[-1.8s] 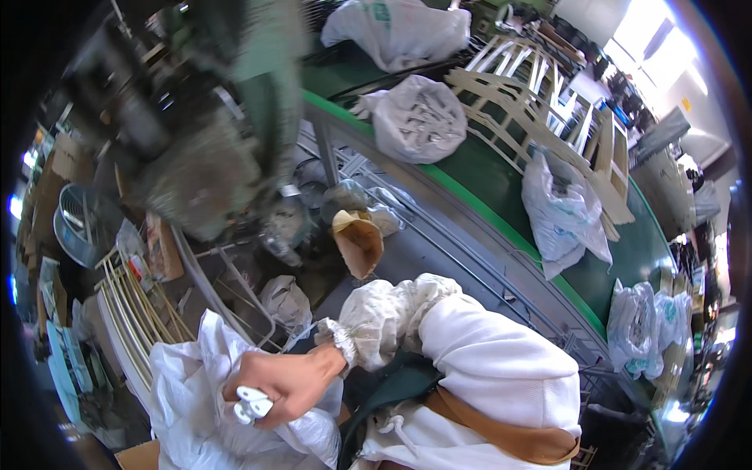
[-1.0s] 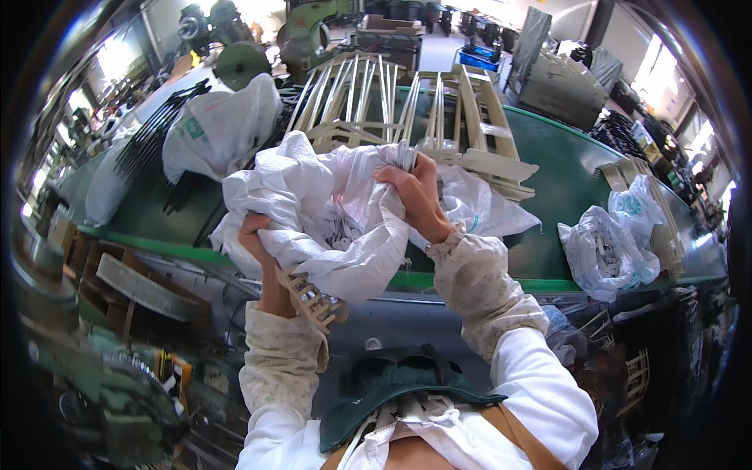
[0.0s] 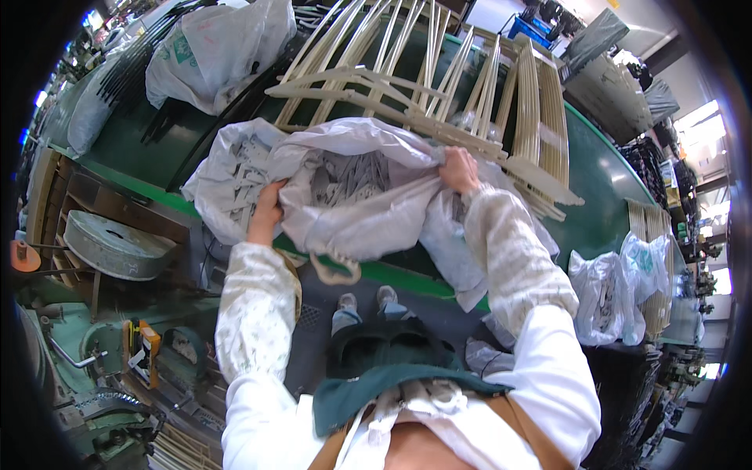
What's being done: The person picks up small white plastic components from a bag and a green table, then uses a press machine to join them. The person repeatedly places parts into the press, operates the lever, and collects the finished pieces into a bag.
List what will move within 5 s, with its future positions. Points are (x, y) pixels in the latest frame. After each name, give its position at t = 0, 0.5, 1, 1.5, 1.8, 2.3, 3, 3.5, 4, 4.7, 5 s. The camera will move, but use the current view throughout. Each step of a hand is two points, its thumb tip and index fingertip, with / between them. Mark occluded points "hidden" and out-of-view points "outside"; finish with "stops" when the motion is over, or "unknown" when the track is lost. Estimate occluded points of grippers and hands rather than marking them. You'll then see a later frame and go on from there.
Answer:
white plastic bag of parts with green print: (470, 229) (470, 229) (470, 229) (470, 229) (474, 230) (505, 237) (479, 229) (482, 238) (496, 249) (371, 393) (292, 459)
bunch of flat white strips: (439, 155) (380, 204) (325, 264) hidden hidden hidden (522, 218) (536, 246) (574, 267) (475, 359) (348, 428)
left hand: (296, 175)/(293, 173) (315, 243)/(321, 219) (324, 225)/(320, 212) (324, 222)/(323, 212) (441, 222)/(421, 209) (482, 262)/(473, 252) (452, 221)/(431, 215) (440, 234)/(428, 230) (446, 245)/(440, 240) (330, 401)/(323, 399) (284, 467)/(278, 466)
right hand: (433, 165)/(435, 154) (389, 209)/(384, 202) (340, 261)/(329, 251) (488, 208)/(513, 200) (492, 214)/(499, 207) (542, 246)/(541, 236) (517, 231)/(518, 218) (522, 257)/(516, 250) (556, 279)/(553, 271) (469, 377)/(467, 367) (356, 440)/(347, 435)

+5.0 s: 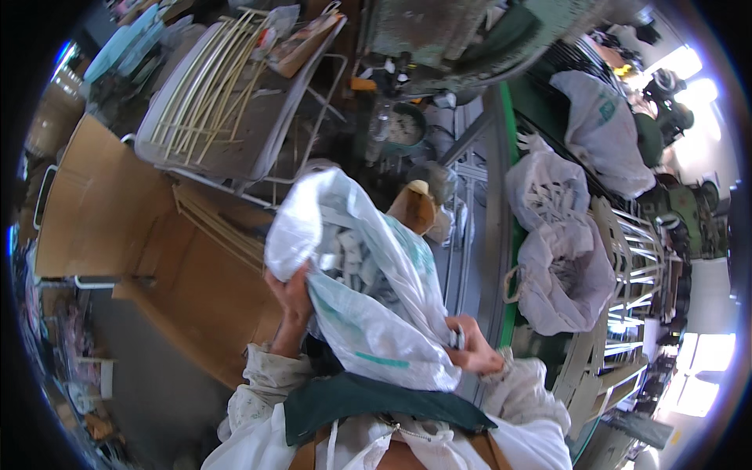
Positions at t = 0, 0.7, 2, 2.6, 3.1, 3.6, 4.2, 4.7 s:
white plastic bag of parts with green print: (358, 280) (202, 122) (234, 109) (242, 117) stops
bunch of flat white strips: (456, 338) (235, 171) (256, 106) (281, 99) (288, 119) (352, 159) (375, 180) (415, 142)
bunch of white brackets: hidden hidden hidden hidden hidden hidden (360, 216) (349, 148)
left hand: (301, 261)/(292, 251) (175, 124)/(167, 122) (199, 140)/(195, 148) (206, 151)/(213, 168) (251, 143)/(246, 137) (231, 132)/(229, 131) (365, 206)/(359, 203) (363, 147)/(364, 160)
right hand: (435, 351)/(435, 339) (218, 180)/(219, 172) (254, 110)/(256, 92) (279, 104)/(284, 94) (275, 123)/(281, 124) (334, 162)/(336, 167) (358, 187)/(359, 190) (399, 140)/(389, 144)

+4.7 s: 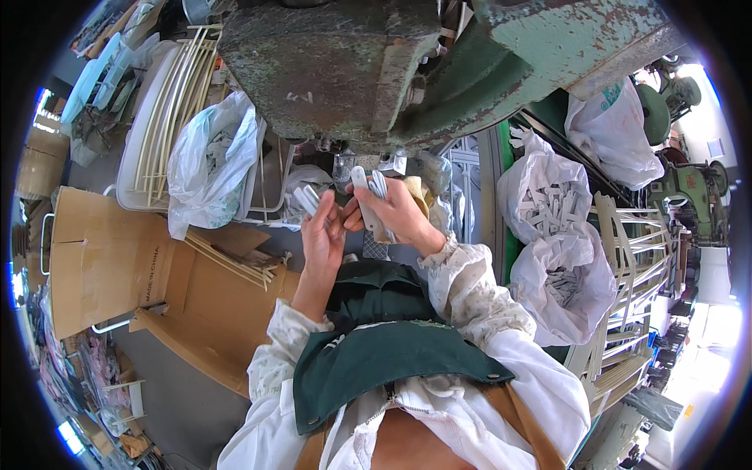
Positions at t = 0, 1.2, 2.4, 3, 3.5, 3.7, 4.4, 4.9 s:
bunch of flat white strips: (378, 187) hidden (370, 171) (375, 183) (382, 182) (496, 197) (378, 172) hidden
bunch of white brackets: (309, 200) (315, 171) (309, 162) (302, 170) (302, 167) (275, 185) (311, 174) (315, 172)
flat white strip with holes: (364, 196) (348, 182) (349, 190) (350, 180) (353, 175) (478, 171) hidden hidden
single white bracket: hidden hidden (328, 183) (325, 174) (327, 171) (468, 153) hidden hidden
left hand: (324, 196)/(327, 210) (343, 171)/(340, 181) (326, 173)/(334, 174) (322, 178)/(325, 188) (319, 175)/(324, 182) (294, 189)/(301, 185) (339, 171)/(344, 174) (345, 173)/(334, 186)
right hand: (358, 190)/(349, 191) (379, 158)/(379, 148) (347, 178)/(357, 185) (355, 188)/(357, 197) (362, 188)/(364, 198) (488, 187)/(478, 189) (352, 170)/(359, 175) (372, 148)/(377, 144)

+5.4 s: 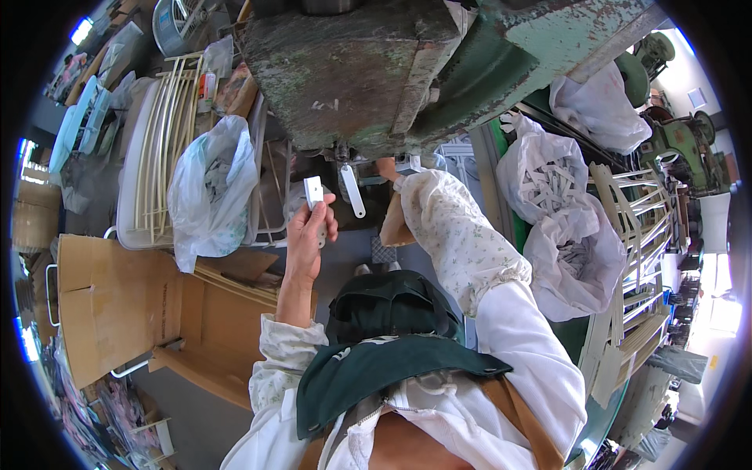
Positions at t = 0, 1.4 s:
bunch of white brackets: (314, 194) (337, 207)
left hand: (322, 203)/(333, 200) (339, 184)/(342, 210)
right hand: (370, 154)/(374, 149) (361, 192)/(363, 199)

